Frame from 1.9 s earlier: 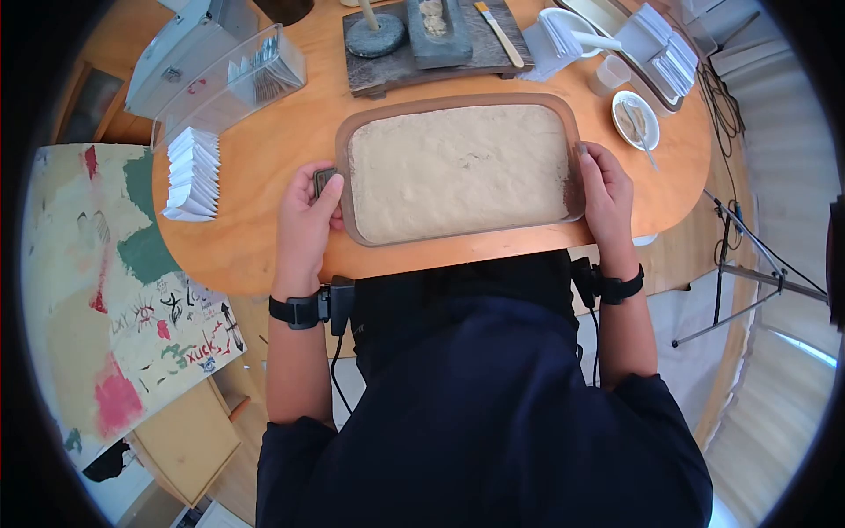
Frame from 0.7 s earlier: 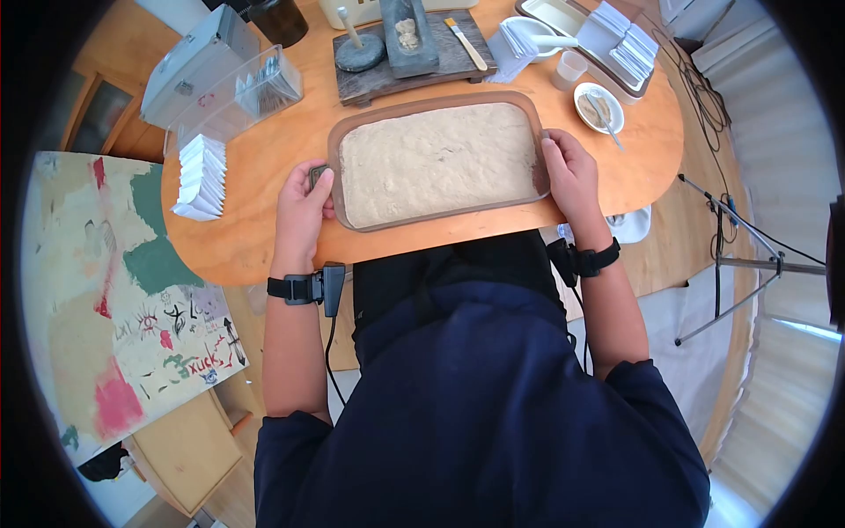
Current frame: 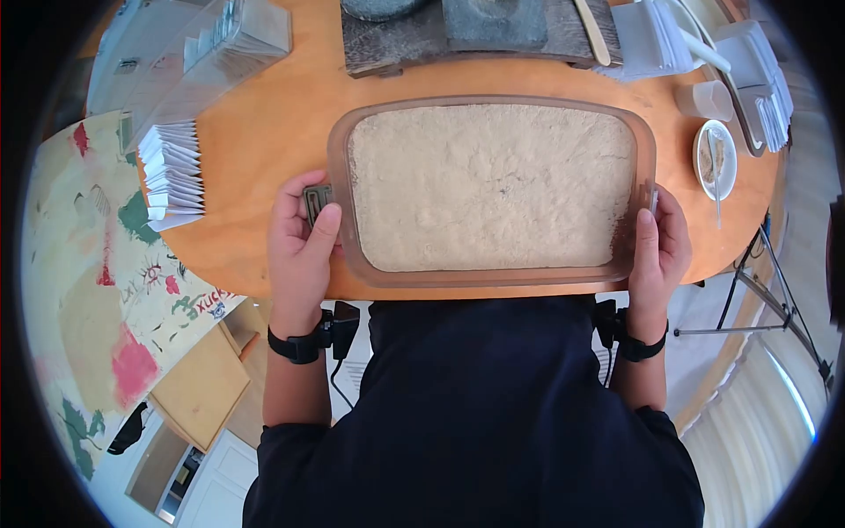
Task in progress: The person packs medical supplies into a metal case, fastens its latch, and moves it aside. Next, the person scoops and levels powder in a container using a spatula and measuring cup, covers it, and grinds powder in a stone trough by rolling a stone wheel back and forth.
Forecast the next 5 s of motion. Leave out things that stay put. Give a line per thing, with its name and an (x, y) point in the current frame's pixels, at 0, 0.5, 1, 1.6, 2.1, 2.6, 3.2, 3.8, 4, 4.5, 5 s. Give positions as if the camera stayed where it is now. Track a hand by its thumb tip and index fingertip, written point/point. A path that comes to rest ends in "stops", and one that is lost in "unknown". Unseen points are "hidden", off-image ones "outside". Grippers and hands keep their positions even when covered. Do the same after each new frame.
brown plastic container of powder: (491, 189) (489, 205) (489, 216) (482, 249) (486, 242) (498, 221) stops
left hand: (334, 203)/(326, 174) (323, 232)/(309, 193) (317, 221)/(309, 186) (293, 257)/(287, 219) (284, 280)/(272, 237) (317, 233)/(312, 204) (330, 216)/(325, 189) stops
right hand: (644, 209)/(644, 186) (647, 216)/(655, 200) (646, 220)/(645, 204) (646, 228)/(642, 211) (648, 225)/(645, 209) stops

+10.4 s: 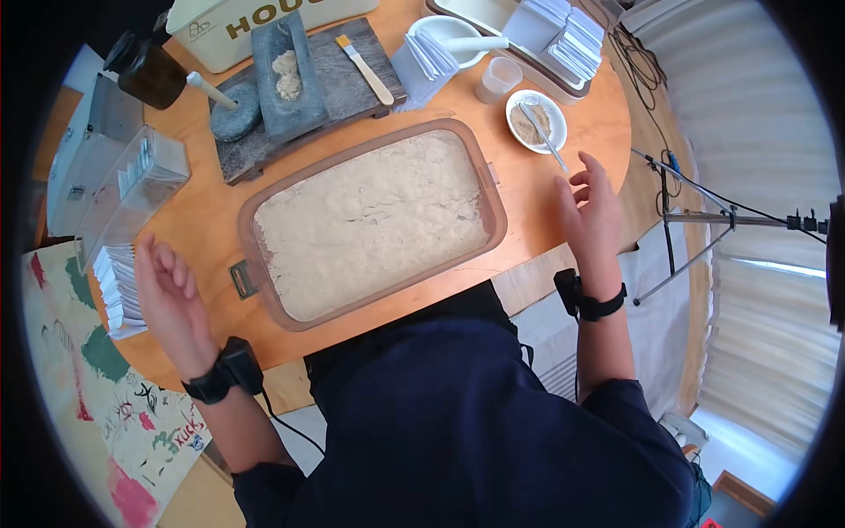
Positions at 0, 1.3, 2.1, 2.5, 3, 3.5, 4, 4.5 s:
thin metal spatula: (545, 137) (495, 206) (509, 200) (360, 219) (307, 234) (290, 245) (282, 266) (297, 270)
left hand: (145, 249)/(154, 234) (156, 220)/(162, 207) (159, 218)/(165, 207) stops
right hand: (561, 178)/(582, 160) (524, 236)/(523, 234) (527, 227)/(522, 217) (412, 228)/(408, 224) (348, 230)/(347, 229) (332, 242)/(331, 242) (323, 259)/(321, 262) (337, 257)/(340, 261)

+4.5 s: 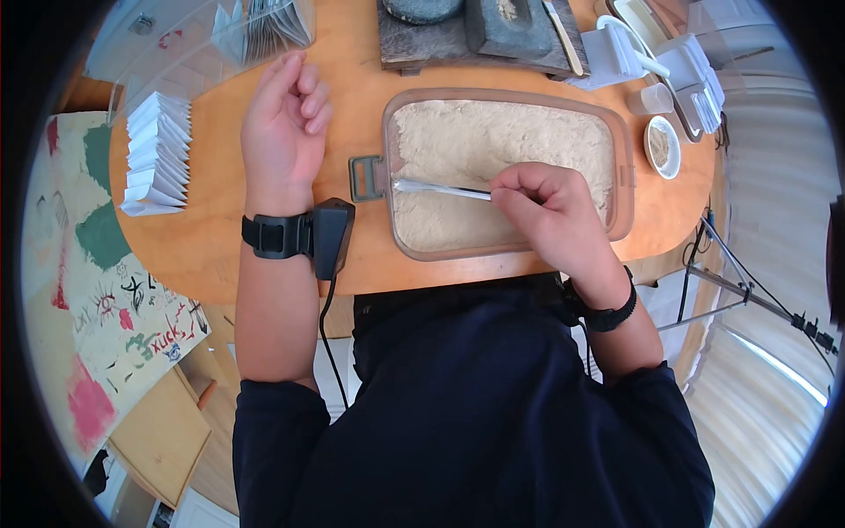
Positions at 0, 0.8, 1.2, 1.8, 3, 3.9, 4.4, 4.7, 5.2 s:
thin metal spatula: (449, 190) (575, 26) (599, 105) (569, 151) (588, 159) (450, 160) (450, 164) (449, 153) (446, 171)
right hand: (503, 193)/(498, 198) (618, 66)/(612, 65) (644, 139)/(639, 142) (607, 171)/(603, 171) (625, 179)/(619, 179) (503, 161)/(495, 163) (505, 165)/(497, 166) (503, 160)/(495, 162) (499, 172)/(492, 176)

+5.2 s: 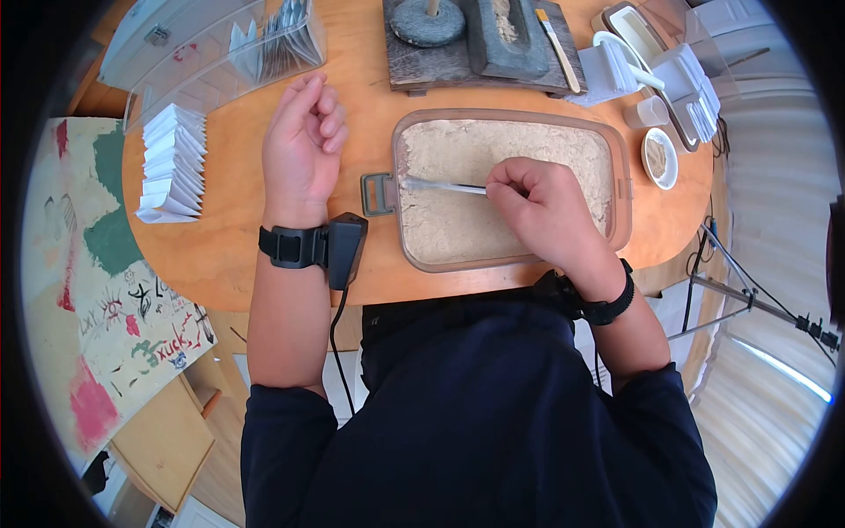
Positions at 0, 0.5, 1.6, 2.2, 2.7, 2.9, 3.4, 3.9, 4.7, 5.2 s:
thin metal spatula: (450, 187) (467, 189) (451, 211) (560, 117) (559, 54) (553, 98) (512, 147) (507, 145) (569, 52) (573, 81)
right hand: (500, 187)/(493, 192) (519, 191)/(512, 193) (504, 209)/(498, 212) (609, 138)/(602, 146) (603, 86)/(603, 84) (603, 125)/(599, 128) (555, 156)/(550, 166) (549, 155)/(544, 163) (611, 85)/(606, 89) (615, 118)/(613, 120)

